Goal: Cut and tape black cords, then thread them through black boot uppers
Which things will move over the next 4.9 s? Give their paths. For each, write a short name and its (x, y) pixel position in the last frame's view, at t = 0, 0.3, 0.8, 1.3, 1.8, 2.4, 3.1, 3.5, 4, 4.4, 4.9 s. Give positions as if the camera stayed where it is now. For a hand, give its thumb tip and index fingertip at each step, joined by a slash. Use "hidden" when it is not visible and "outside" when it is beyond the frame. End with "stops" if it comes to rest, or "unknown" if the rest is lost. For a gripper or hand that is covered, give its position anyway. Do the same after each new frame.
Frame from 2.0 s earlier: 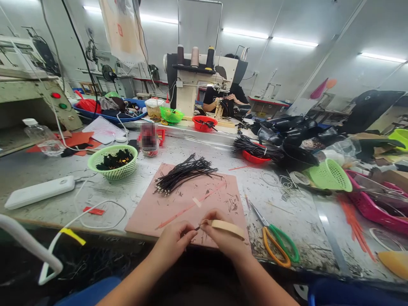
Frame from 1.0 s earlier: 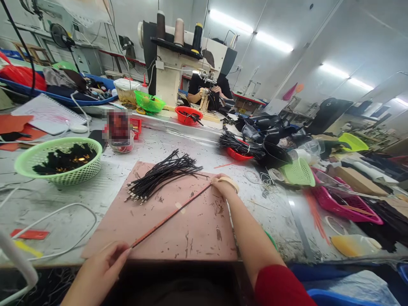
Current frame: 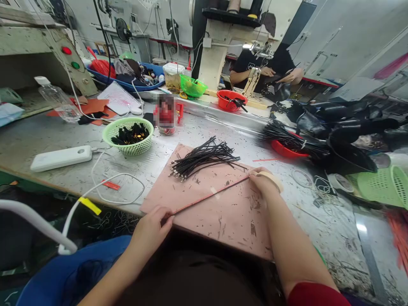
roll of beige masking tape: (270, 180) (269, 181) (275, 214) (281, 244) (286, 249) (294, 257) (298, 258) (300, 265) (290, 253) (281, 249) (279, 205)
black cord: (211, 196) (211, 195) (221, 178) (247, 192) (248, 197) (261, 207) (285, 238) (292, 250) (291, 230) (271, 229) (258, 201)
left hand: (169, 216)/(172, 218) (170, 215)/(172, 218) (199, 207)/(196, 209) (237, 219)/(230, 218) (240, 229)/(241, 232) (258, 239)/(239, 234) (260, 247)/(243, 244) (262, 249)/(248, 249) (251, 240)/(239, 238) (248, 234)/(237, 239) (233, 227)/(220, 230)
right hand: (250, 175)/(251, 175) (250, 176)/(252, 175) (248, 198)/(246, 198) (242, 221)/(251, 218) (244, 226)/(246, 221) (248, 236)/(247, 236) (251, 239)/(247, 238) (251, 247)/(251, 248) (244, 233)/(245, 233) (241, 227)/(242, 230) (258, 198)/(249, 195)

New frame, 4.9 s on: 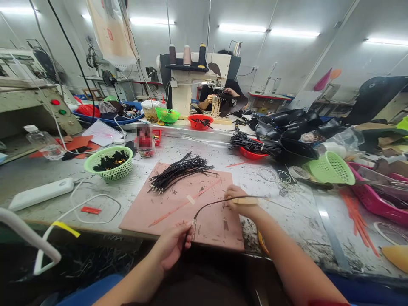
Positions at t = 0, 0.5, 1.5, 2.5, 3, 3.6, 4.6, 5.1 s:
roll of beige masking tape: (244, 201) (258, 190) stops
scissors with orange and green handles: (262, 241) (262, 227) (221, 270) (220, 262) (262, 227) stops
black cord: (224, 201) (200, 192) (199, 198) (199, 196) (200, 200) (197, 210) hidden hidden
black cord: hidden hidden hidden hidden hidden hidden (180, 223) (187, 209)
left hand: (198, 224)/(190, 231) (196, 223)/(189, 229) (190, 230)/(185, 231) (190, 227)/(186, 229) (203, 237)/(201, 224) (171, 235)/(178, 239) (176, 224)/(176, 224) (148, 236)/(148, 237)
right hand: (229, 199)/(222, 199) (259, 207)/(261, 209) (221, 285)/(208, 261) (214, 272)/(206, 262) (259, 230)/(265, 223) (201, 183)/(194, 184) (180, 223)/(181, 227) (228, 181)/(230, 185)

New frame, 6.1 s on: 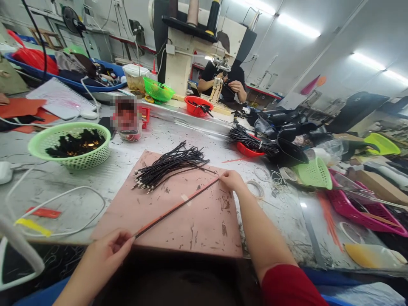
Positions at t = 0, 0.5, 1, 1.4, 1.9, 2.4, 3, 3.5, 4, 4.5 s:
roll of beige masking tape: (254, 190) (254, 190) (254, 190) (261, 182) (254, 247) (266, 271) (279, 285) (270, 275) (284, 288) (293, 289)
black cord: (178, 207) (186, 207) (181, 204) (201, 200) (237, 216) (238, 220) (244, 224) (228, 218) (254, 237) (264, 252)
left hand: (137, 238)/(133, 244) (136, 243)/(134, 251) (139, 240)/(136, 245) (175, 224)/(168, 226) (219, 234)/(214, 233) (225, 248)/(214, 252) (232, 252)/(224, 260) (228, 257)/(222, 260) (246, 269)/(227, 266) (246, 272)/(234, 271)
right hand: (220, 176)/(223, 180) (224, 182)/(224, 185) (225, 180)/(223, 180) (254, 188)/(253, 187) (235, 237)/(241, 237) (227, 242)/(229, 248) (237, 260)/(238, 253) (226, 249)/(224, 245) (231, 261)/(229, 261) (237, 262)/(235, 262)

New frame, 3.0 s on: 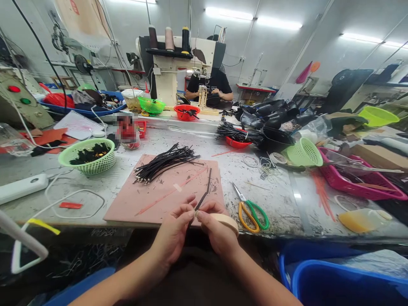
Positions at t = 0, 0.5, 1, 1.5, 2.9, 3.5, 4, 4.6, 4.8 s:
roll of beige masking tape: (224, 223) (225, 223) (226, 224) (226, 220) (223, 219) (228, 206) (246, 180) stops
scissors with orange and green handles: (247, 208) (247, 208) (247, 208) (247, 208) (247, 208) (247, 208) (247, 208) (242, 207) (225, 227)
black cord: (207, 191) (199, 191) (215, 200) (221, 208) (232, 189) (225, 203) (198, 182) (190, 181) (190, 183)
left hand: (196, 210)/(192, 216) (196, 215)/(193, 219) (202, 215)/(195, 221) (201, 217)/(199, 223) (198, 217)/(196, 222) (194, 214)/(188, 221) (190, 207)/(186, 213) (190, 208)/(187, 213) (187, 210)/(188, 214)
right hand: (198, 213)/(204, 213) (197, 213)/(199, 213) (199, 218)/(197, 219) (202, 217)/(200, 218) (196, 215)/(197, 216) (211, 207)/(208, 209) (238, 178)/(243, 179) (251, 221)/(247, 202) (227, 238)/(219, 218)

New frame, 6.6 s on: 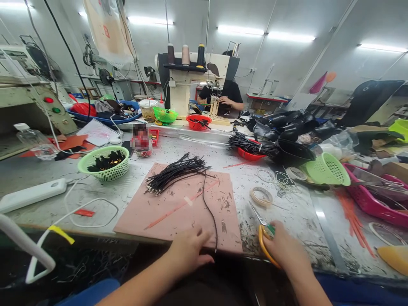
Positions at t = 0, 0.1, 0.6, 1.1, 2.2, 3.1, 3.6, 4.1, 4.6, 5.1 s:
black cord: (209, 211) (208, 209) (208, 208) (177, 175) hidden hidden hidden hidden hidden hidden
black cord: hidden hidden hidden hidden (187, 236) (183, 206) (183, 208) (187, 208) (187, 208) (186, 198)
left hand: (208, 259)/(210, 236) (207, 256)/(212, 244) (212, 264)/(215, 245) (159, 195)/(164, 198) (182, 235)/(183, 245) (149, 228)/(149, 230) (150, 230)/(149, 232) (147, 235)/(149, 238) (145, 233)/(148, 238) (162, 224)/(161, 224)
right hand: (261, 230)/(267, 226) (265, 231)/(269, 226) (213, 196)/(201, 190) (195, 172)/(195, 171) (192, 233)/(191, 234) (219, 175)/(221, 175) (221, 178)/(222, 178) (223, 183)/(224, 182) (223, 183)/(223, 182) (269, 190)/(266, 189)

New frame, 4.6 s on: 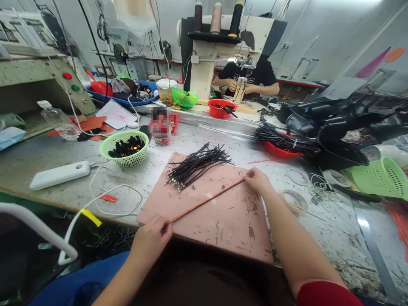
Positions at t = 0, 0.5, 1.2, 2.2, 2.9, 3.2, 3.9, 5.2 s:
roll of beige masking tape: (294, 201) (294, 201) (282, 239) (285, 251) (288, 253) (285, 249) (286, 253) (283, 250)
black cord: (207, 201) (210, 192) (249, 199) (245, 209) (253, 212) (252, 212) (256, 213) (260, 216)
left hand: (166, 223)/(169, 228) (185, 218)/(184, 217) (237, 223)/(237, 220) (243, 241)/(237, 236) (243, 237)/(238, 237) (247, 239)/(241, 240) (255, 246)/(240, 241) (253, 245)/(240, 248)
right hand: (246, 177)/(246, 176) (303, 192)/(297, 190) (261, 233)/(270, 244) (237, 244)/(246, 226) (247, 242)/(251, 243) (248, 241)/(252, 243) (249, 240)/(244, 233) (246, 240)/(243, 237)

